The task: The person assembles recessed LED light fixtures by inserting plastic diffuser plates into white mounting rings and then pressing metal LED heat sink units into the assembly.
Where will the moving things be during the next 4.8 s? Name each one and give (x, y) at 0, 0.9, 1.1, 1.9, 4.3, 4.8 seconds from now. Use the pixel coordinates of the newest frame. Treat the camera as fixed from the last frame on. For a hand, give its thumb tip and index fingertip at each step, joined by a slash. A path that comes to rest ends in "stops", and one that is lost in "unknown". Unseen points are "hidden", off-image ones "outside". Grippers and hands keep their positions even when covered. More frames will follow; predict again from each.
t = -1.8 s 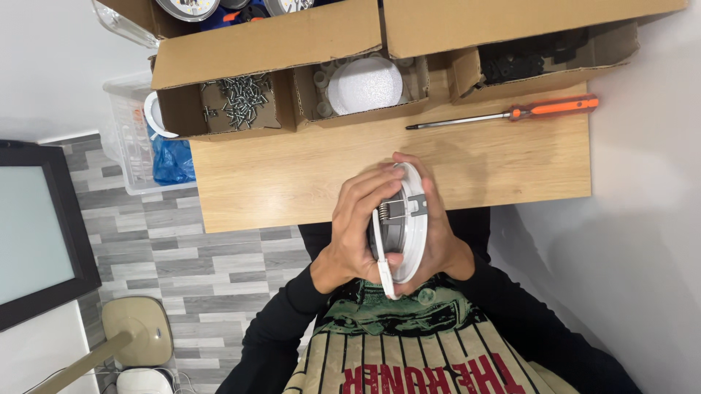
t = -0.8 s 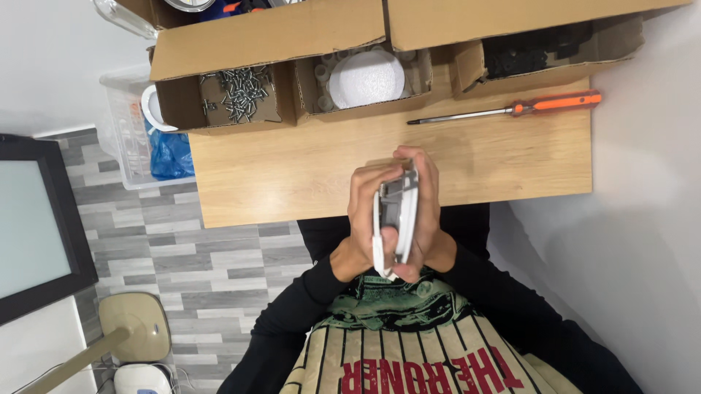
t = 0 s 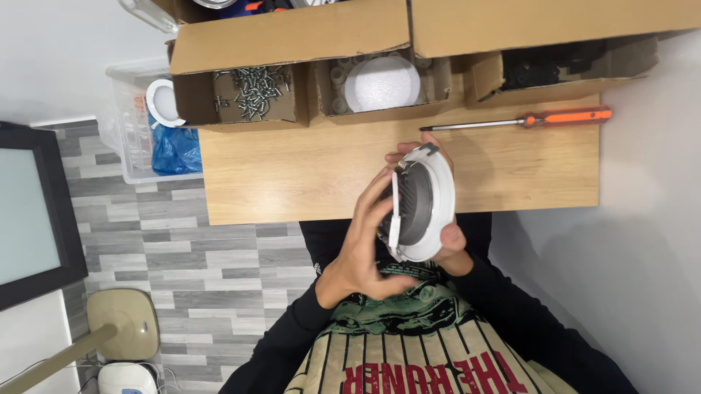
LED downlight with white driver box: (422, 204) (105, 198) (92, 164) (173, 152) stops
left hand: (420, 287)/(398, 195) (100, 219)/(108, 187) (110, 181)/(118, 165) (185, 151)/(186, 143) (262, 120)/(245, 99) unknown
right hand: (449, 236)/(425, 133) (392, 193)/(388, 174) (387, 185)/(381, 174) (392, 187)/(389, 179) (514, 230)/(536, 245) (486, 162)/(500, 159)

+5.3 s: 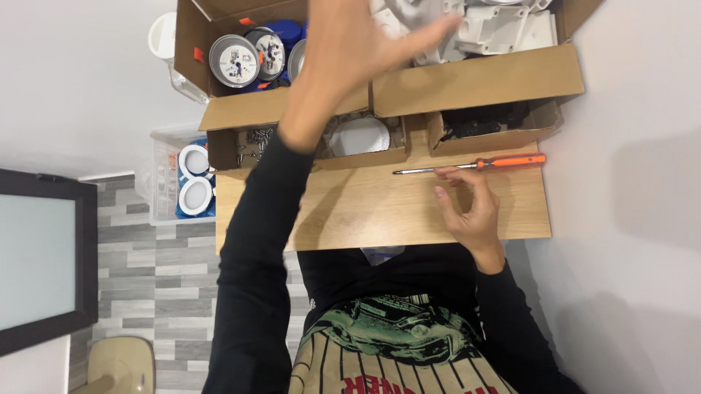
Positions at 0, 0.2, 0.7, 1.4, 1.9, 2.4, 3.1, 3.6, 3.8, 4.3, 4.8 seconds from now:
white mounting ring: (414, 15) (371, 137) (354, 217) (368, 220) (369, 218) (370, 214) (364, 210) (364, 210) (364, 210) (373, 211) (372, 211)
white plastic diffuser plate: (359, 137) (359, 137) (359, 137) (359, 137) (351, 141) (342, 141) (362, 169) (372, 197) (369, 202) (373, 213) (371, 212)
left hand: (437, 83)/outside (404, 206)/(338, 126) (373, 250)/(327, 239) (382, 251)/(349, 245) (381, 249)/(346, 247) (382, 249)/(353, 237) (360, 210)/(328, 193) (384, 214)/(361, 188) (383, 222)/(357, 189) (380, 234)/(362, 198) (385, 243)/(381, 223)
right hand: (437, 184)/(448, 176) (435, 185)/(446, 175) (380, 176)/(385, 162) (332, 138)/(352, 139) (368, 137)/(355, 121) (346, 132)/(346, 135) (389, 168)/(391, 158) (396, 197)/(398, 186) (402, 196)/(400, 189) (419, 195)/(416, 191) (420, 195)/(417, 191)

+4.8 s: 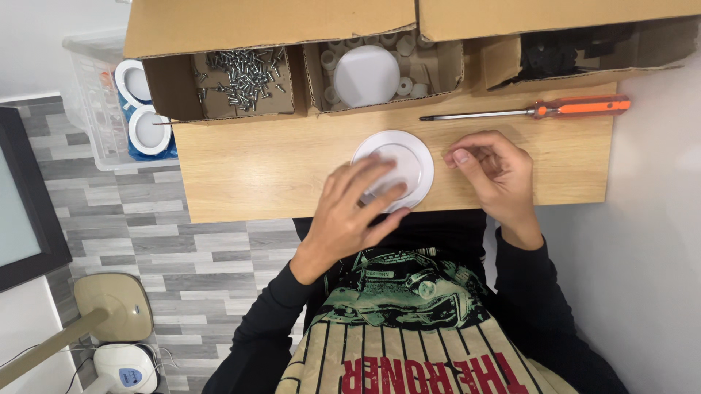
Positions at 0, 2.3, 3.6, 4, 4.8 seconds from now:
white mounting ring: (393, 171) (393, 177) (395, 190) (393, 178) (394, 173)
metal LED heat sink with orange clips: hidden outside (398, 170) (393, 169) (392, 169)
left hand: (408, 210)/(406, 188) outside (397, 196)/(392, 148) (393, 195)/(387, 151) (389, 193)/(385, 153)
right hand: (456, 151)/(452, 145) (416, 193)/(422, 164) (421, 171)/(420, 139) (408, 180)/(410, 143) (401, 180)/(403, 147)

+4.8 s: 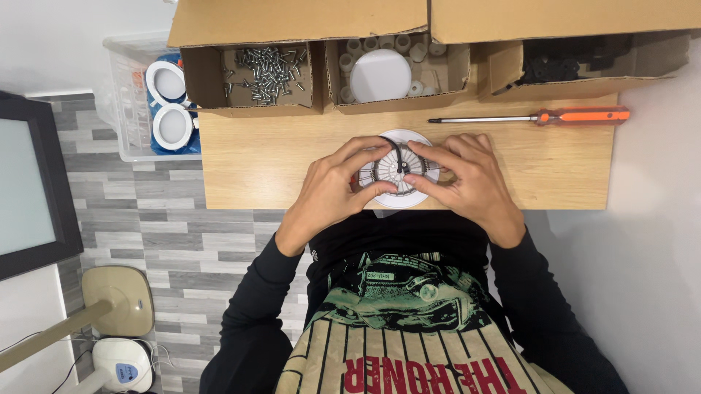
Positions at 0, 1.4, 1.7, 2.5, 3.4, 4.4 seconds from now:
white mounting ring: (400, 170) (404, 166) (403, 168) (437, 206) (446, 208) (406, 186)
metal LED heat sink with orange clips: (399, 169) (399, 166) (399, 167) (414, 200) (427, 204) (390, 178)
left hand: (395, 190)/(392, 151) (421, 189)/(427, 150) (422, 189)/(422, 153) (420, 217)/(435, 163) (446, 228)/(442, 171) (376, 221)/(385, 165)
right hand: (407, 179)/(410, 147) (446, 154)/(454, 136) (473, 152)/(469, 137) (416, 262)/(447, 139) (451, 235)/(433, 134) (441, 173)/(428, 150)

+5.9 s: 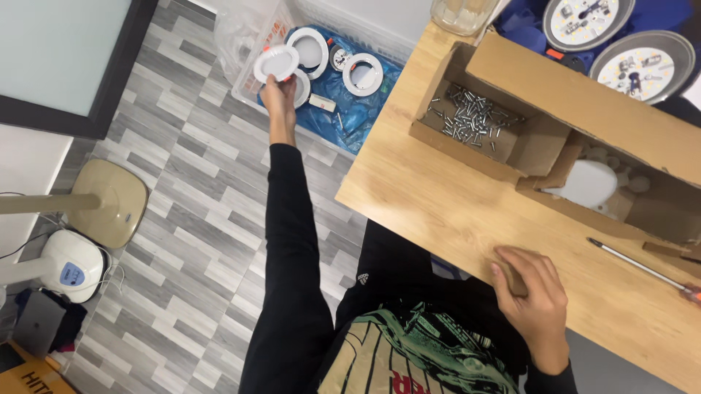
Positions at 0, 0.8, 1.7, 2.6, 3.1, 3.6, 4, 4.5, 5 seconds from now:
white mounting ring: (276, 63) (288, 93) stops
white plastic diffuser plate: (276, 63) (288, 93) stops
metal LED heat sink with orange clips: (642, 72) (642, 72) (648, 60) (648, 57) (681, 204) (479, 251) (465, 229) stops
white mounting ring: hidden hidden outside outside outside outside outside (572, 298) (550, 280)
left hand: (273, 74)/(278, 69) (260, 73)/(269, 76) (653, 105)/(643, 35) (642, 89)/(654, 28) (640, 231)/outside (477, 275)/(504, 239) (462, 249)/(487, 215) (461, 250)/(488, 208) (516, 318)/(534, 311)
right hand: (493, 264)/(498, 253) (488, 271)/(495, 259) (496, 279)/(505, 272) outside outside unknown

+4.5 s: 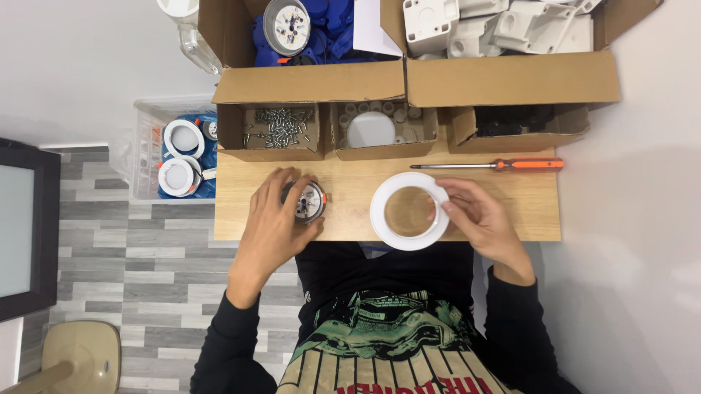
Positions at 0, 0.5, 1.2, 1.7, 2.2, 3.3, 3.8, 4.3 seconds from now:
white mounting ring: (410, 211) (397, 207) stops
white plastic diffuser plate: (371, 130) (371, 130) (371, 130) (366, 134) (369, 131) (398, 205) stops
left hand: (319, 221)/(311, 179) (393, 251)/(399, 238) (393, 247)/(395, 241) (395, 246)/(393, 237) (396, 243)/(388, 234) (389, 227)/(375, 201) stops
right hand: (445, 205)/(439, 178) (428, 205)/(418, 184) (372, 131)/(370, 119) (371, 126)/(371, 124) (382, 120)/(377, 124) (413, 196)/(409, 184) (402, 220)/(398, 194) (404, 223)/(396, 198)

